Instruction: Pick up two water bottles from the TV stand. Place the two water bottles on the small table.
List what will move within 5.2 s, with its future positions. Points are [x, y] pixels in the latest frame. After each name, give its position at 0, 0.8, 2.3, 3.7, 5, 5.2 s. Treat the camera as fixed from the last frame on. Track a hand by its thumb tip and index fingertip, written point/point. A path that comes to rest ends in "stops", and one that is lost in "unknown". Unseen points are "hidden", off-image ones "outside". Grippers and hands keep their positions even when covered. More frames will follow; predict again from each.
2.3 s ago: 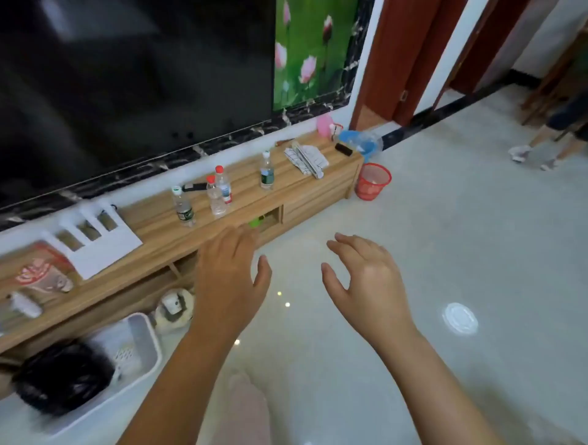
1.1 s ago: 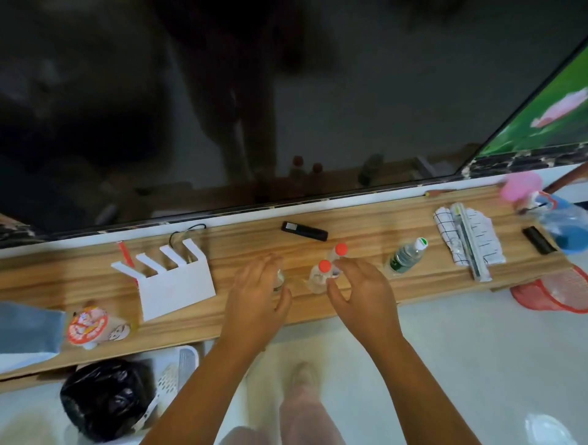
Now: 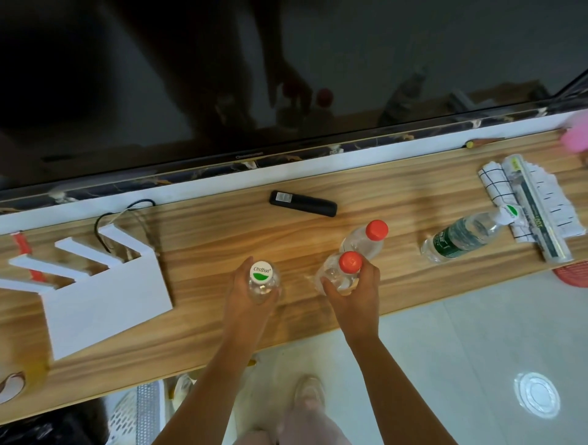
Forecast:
water bottle with white-green cap and green label: [263, 282] [279, 292] hidden hidden hidden hidden
clear unlabeled bottle with red cap: [338, 273] [354, 297] hidden hidden hidden hidden
left hand: [286, 289]/[263, 264] [305, 306]/[274, 263] unknown
right hand: [321, 279]/[350, 255] [338, 305]/[376, 273] unknown

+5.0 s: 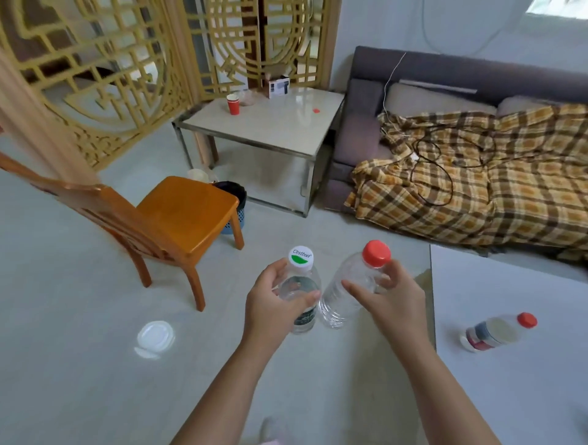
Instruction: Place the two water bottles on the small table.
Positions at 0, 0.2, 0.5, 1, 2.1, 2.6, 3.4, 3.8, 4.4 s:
water bottle with white-green cap and green label: [299, 290] [286, 242] [286, 182] [282, 117] [276, 75] [283, 90] [291, 97] stops
clear unlabeled bottle with red cap: [352, 285] [336, 240] [326, 182] [314, 116] [297, 78] [302, 96] stops
left hand: [317, 291]/[292, 259] [301, 236]/[279, 212] [298, 174]/[282, 159] [292, 109]/[280, 100] [281, 71]/[276, 66] [288, 86]/[283, 82] [294, 94]/[293, 87] [295, 95]/[293, 89] [294, 89]/[291, 82]
right hand: [344, 283]/[368, 260] [325, 232]/[347, 211] [316, 172]/[332, 157] [307, 106]/[317, 96] [290, 71]/[299, 66] [295, 89]/[304, 86] [297, 94]/[304, 90] [297, 94]/[305, 90] [299, 86]/[307, 83]

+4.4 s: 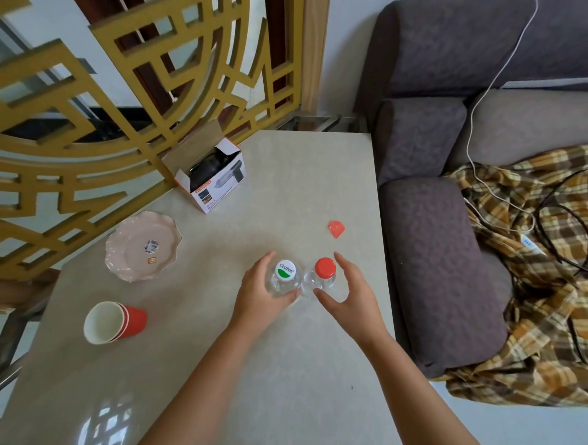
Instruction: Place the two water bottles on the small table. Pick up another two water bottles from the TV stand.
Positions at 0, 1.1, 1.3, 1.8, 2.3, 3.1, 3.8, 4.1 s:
left hand: [299, 289]/[273, 248] outside/[526, 432] outside unknown
right hand: [315, 288]/[334, 251] outside outside unknown

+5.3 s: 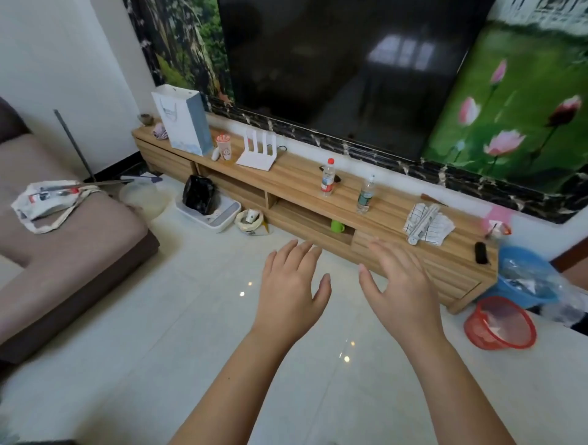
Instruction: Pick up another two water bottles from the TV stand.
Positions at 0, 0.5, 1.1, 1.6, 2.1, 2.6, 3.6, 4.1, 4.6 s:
water bottle with red cap and red label: [328, 177] [328, 177] [328, 177] [328, 177] [328, 177] [328, 175] [334, 168] [350, 133] [373, 124]
water bottle with white-green cap and green label: [366, 195] [366, 195] [366, 195] [366, 195] [366, 195] [368, 195] [366, 180] [376, 146] [388, 133]
left hand: [325, 274]/[315, 253] [330, 192]/[323, 186] [323, 132]/[322, 130] [338, 126]/[337, 118] [335, 151]/[332, 144] [333, 171]/[331, 165] [341, 162]/[338, 155] [354, 126]/[357, 118] [368, 118]/[378, 107]
right hand: [365, 264]/[367, 244] [358, 185]/[360, 179] [345, 133]/[351, 129] [362, 133]/[368, 129] [366, 159]/[378, 155] [364, 182]/[375, 181] [363, 165]/[373, 165] [371, 128]/[384, 124] [380, 114]/[396, 105]

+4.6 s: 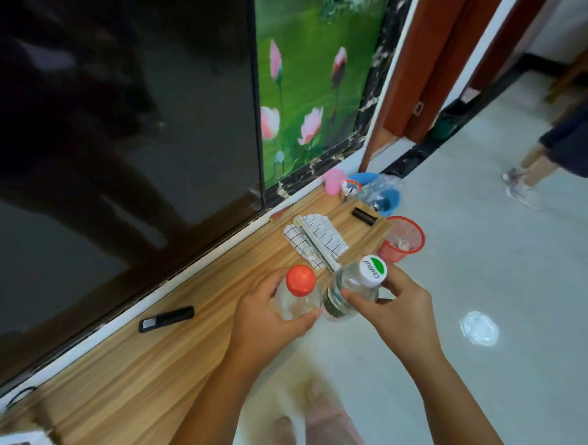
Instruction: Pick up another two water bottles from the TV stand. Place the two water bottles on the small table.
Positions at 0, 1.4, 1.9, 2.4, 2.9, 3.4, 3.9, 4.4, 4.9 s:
water bottle with red cap and red label: [298, 295] outside outside outside outside outside hidden hidden hidden
water bottle with white-green cap and green label: [353, 287] outside outside outside hidden hidden hidden hidden hidden
left hand: [321, 318]/[304, 279] outside outside outside unknown
right hand: [341, 295]/[360, 261] outside outside outside unknown

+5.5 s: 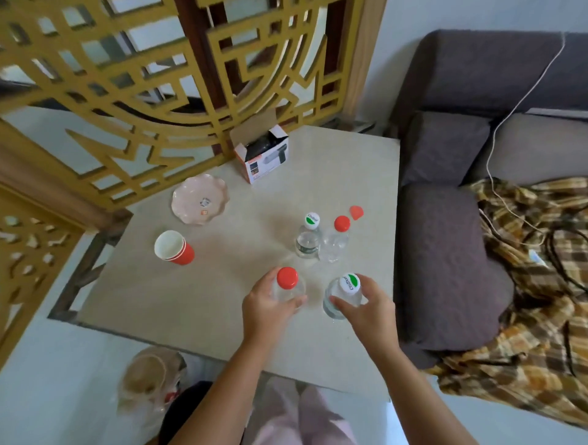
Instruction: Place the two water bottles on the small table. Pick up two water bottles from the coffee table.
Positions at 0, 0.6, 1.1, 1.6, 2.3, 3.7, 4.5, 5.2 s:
water bottle with red cap and red label: [288, 289] [299, 257] [305, 255] [305, 253] hidden hidden hidden hidden
water bottle with white-green cap and green label: [342, 296] [335, 260] [334, 253] [333, 254] [334, 251] hidden hidden hidden
left hand: [303, 300]/[285, 274] [313, 267]/[300, 242] [318, 264]/[302, 240] [320, 263]/[304, 238] [329, 248]/[323, 229] outside unknown
right hand: [331, 300]/[347, 277] [325, 266]/[342, 253] [320, 260]/[338, 245] [320, 262]/[338, 245] [360, 258]/[377, 243] unknown

